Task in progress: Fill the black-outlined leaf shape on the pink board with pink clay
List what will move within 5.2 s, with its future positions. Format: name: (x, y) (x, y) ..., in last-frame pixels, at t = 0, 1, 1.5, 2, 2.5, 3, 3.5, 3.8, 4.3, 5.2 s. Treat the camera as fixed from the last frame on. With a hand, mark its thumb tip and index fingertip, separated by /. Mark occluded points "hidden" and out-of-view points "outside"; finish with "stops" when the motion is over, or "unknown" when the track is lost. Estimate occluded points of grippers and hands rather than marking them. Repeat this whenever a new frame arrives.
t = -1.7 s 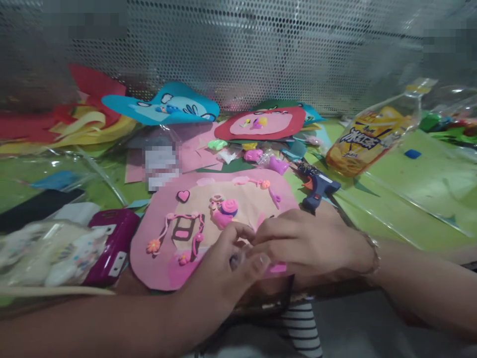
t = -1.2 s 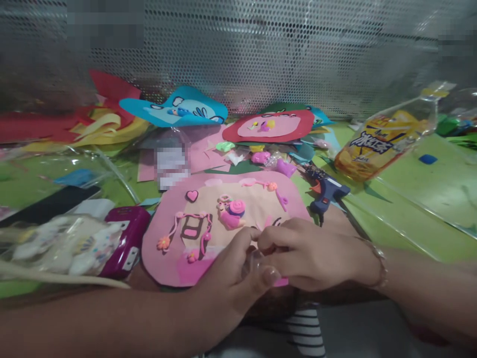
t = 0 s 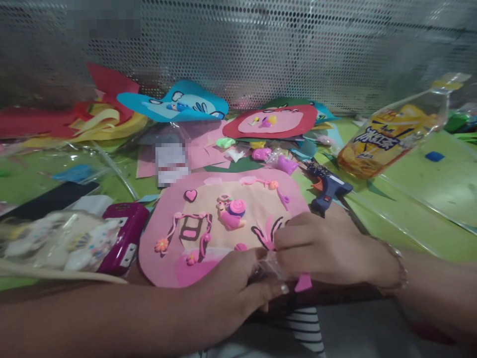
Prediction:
pink decorated paper board: (227, 226) (227, 226) (227, 226) (227, 226) (227, 226) (227, 226) (227, 226) (227, 226) (227, 226) (226, 213)
small clear plastic bag of clay: (267, 270) (280, 295) (273, 278) (283, 294) (275, 279) (272, 269) (277, 281) (277, 280) (277, 284) (290, 330)
pink plastic sculpting tool: (303, 282) (345, 305) (328, 289) (326, 330) (320, 285) (326, 234) (316, 184) (313, 177) (311, 174) (302, 185)
left hand: (286, 284)/(273, 302) (298, 329)/(281, 317) (286, 293)/(270, 314) (296, 305)/(284, 310) (291, 283)/(270, 316) (277, 259)/(260, 309) (278, 266)/(262, 310) (280, 268)/(262, 312) (280, 273)/(261, 317) (286, 318)/(278, 317)
right hand: (281, 262)/(288, 274) (294, 293)/(296, 301) (290, 279)/(292, 286) (292, 302)/(290, 288) (284, 269)/(290, 280) (287, 251)/(289, 252) (282, 191)/(291, 208) (279, 202)/(277, 201) (280, 206)/(288, 204) (279, 208)/(273, 205)

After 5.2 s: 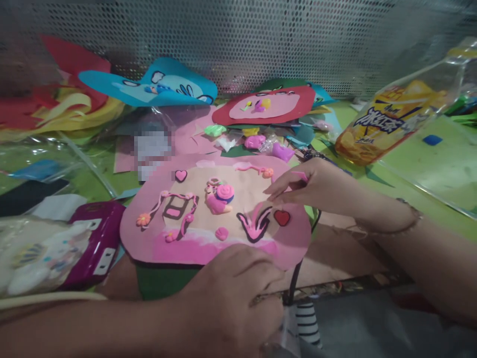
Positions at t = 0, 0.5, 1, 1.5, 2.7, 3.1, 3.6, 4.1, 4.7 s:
small clear plastic bag of clay: (287, 333) (286, 326) stops
pink plastic sculpting tool: (300, 175) (297, 175) (295, 180) (291, 181) (288, 189) (288, 192) (288, 197) stops
left hand: (283, 322)/(274, 319) (284, 325)/(272, 312) (284, 313)/(273, 305) (287, 321)/(278, 301) (280, 322)/(275, 299) stops
right hand: (274, 201)/(268, 198) (277, 202)/(271, 197) (274, 197)/(266, 200) (276, 203)/(277, 208) (282, 205)/(268, 213) (285, 204)/(269, 215) (282, 205)/(271, 217) (275, 210)/(268, 218) (279, 205)/(270, 215)

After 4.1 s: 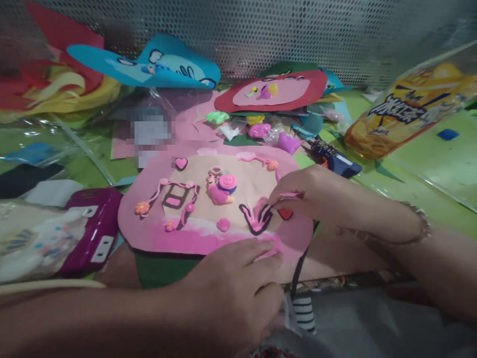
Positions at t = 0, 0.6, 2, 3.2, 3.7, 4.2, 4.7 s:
pink plastic sculpting tool: (292, 195) (294, 193) (292, 199) hidden hidden (296, 214) (293, 210)
left hand: (289, 322)/(276, 293) (288, 318)/(276, 289) (285, 314)/(275, 293) (288, 305)/(284, 290) (285, 304)/(282, 292) (280, 301)/(283, 293) (285, 307)/(285, 287)
right hand: (278, 202)/(271, 211) (284, 198)/(274, 208) (289, 199)/(276, 210) (306, 209)/(289, 213) (305, 216)/(295, 216) (302, 215)/(294, 216) (298, 209)/(288, 213)

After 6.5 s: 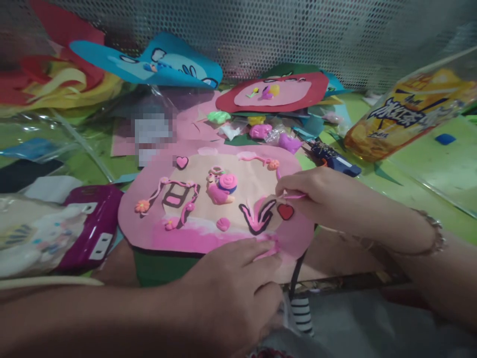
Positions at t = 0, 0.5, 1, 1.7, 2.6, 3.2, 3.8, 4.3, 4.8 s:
small clear plastic bag of clay: (285, 316) (285, 316) (284, 317) (264, 262) (270, 283) (265, 240) (259, 236) (264, 236) (267, 253)
pink plastic sculpting tool: (294, 196) (297, 216) (297, 209) (351, 253) (323, 319) (326, 229) (296, 227) (313, 216) (318, 252)
left hand: (285, 311)/(277, 291) (289, 312)/(286, 289) (289, 317)/(284, 292) (276, 259)/(268, 275) (288, 305)/(262, 279) (260, 254)/(270, 235) (262, 243)/(268, 248) (267, 246)/(270, 241) (278, 256)/(271, 265)
right hand: (293, 197)/(290, 206) (296, 218)/(301, 222) (300, 210)/(304, 221) (303, 248)/(285, 271) (267, 287)/(286, 291) (279, 224)/(273, 237) (274, 230)/(270, 242) (275, 221)/(268, 232) (272, 239)/(270, 252)

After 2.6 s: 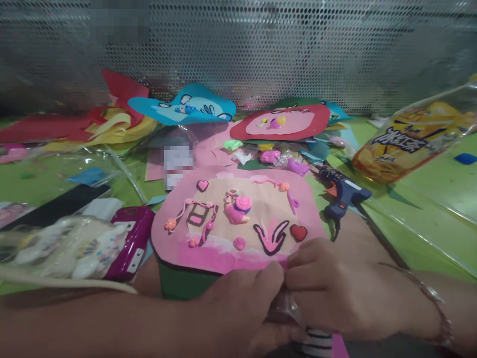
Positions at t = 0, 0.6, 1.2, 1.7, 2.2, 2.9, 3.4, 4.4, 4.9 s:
small clear plastic bag of clay: (285, 306) (278, 261) (273, 257) (277, 257) (281, 274) (276, 264) (276, 265) (284, 293) (299, 324)
pink plastic sculpting tool: (339, 345) (334, 253) (308, 249) (322, 239) (329, 275) (325, 223) (324, 235) (325, 203) (322, 203)
left hand: (305, 333)/(277, 303) (274, 275)/(283, 256) (276, 264)/(282, 270) (280, 267)/(283, 262) (292, 277)/(285, 286) (277, 263)/(278, 276) (278, 264)/(280, 274) (272, 291)/(293, 291) (277, 312)/(311, 315)
right hand: (282, 307)/(301, 316) (290, 246)/(286, 258) (286, 252)/(283, 263) (287, 243)/(281, 253) (285, 260)/(283, 272) (290, 220)/(298, 240) (284, 248)/(268, 252) (282, 233)/(281, 230) (279, 235)/(296, 226)

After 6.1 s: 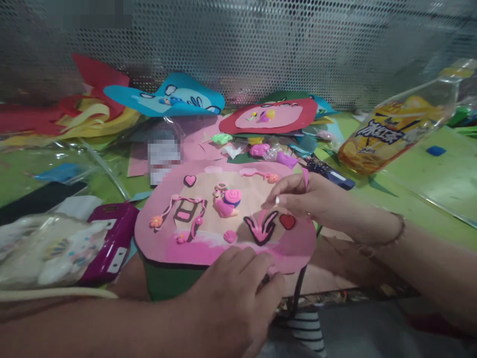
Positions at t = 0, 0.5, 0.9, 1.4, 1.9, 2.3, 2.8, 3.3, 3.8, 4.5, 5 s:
left hand: (268, 303)/(280, 289) (268, 305)/(281, 285) (269, 308)/(279, 287) (271, 306)/(280, 284) (268, 313)/(280, 286) (271, 309)/(279, 286) (271, 305)/(281, 288) stops
right hand: (270, 201)/(268, 207) (276, 193)/(266, 198) (279, 196)/(273, 192) (289, 195)/(293, 198) (282, 198)/(274, 186) (278, 195)/(263, 183) (281, 194)/(271, 185) (285, 198)/(289, 198) (285, 196)/(290, 197) (288, 200)/(292, 198) (281, 197)/(269, 192)

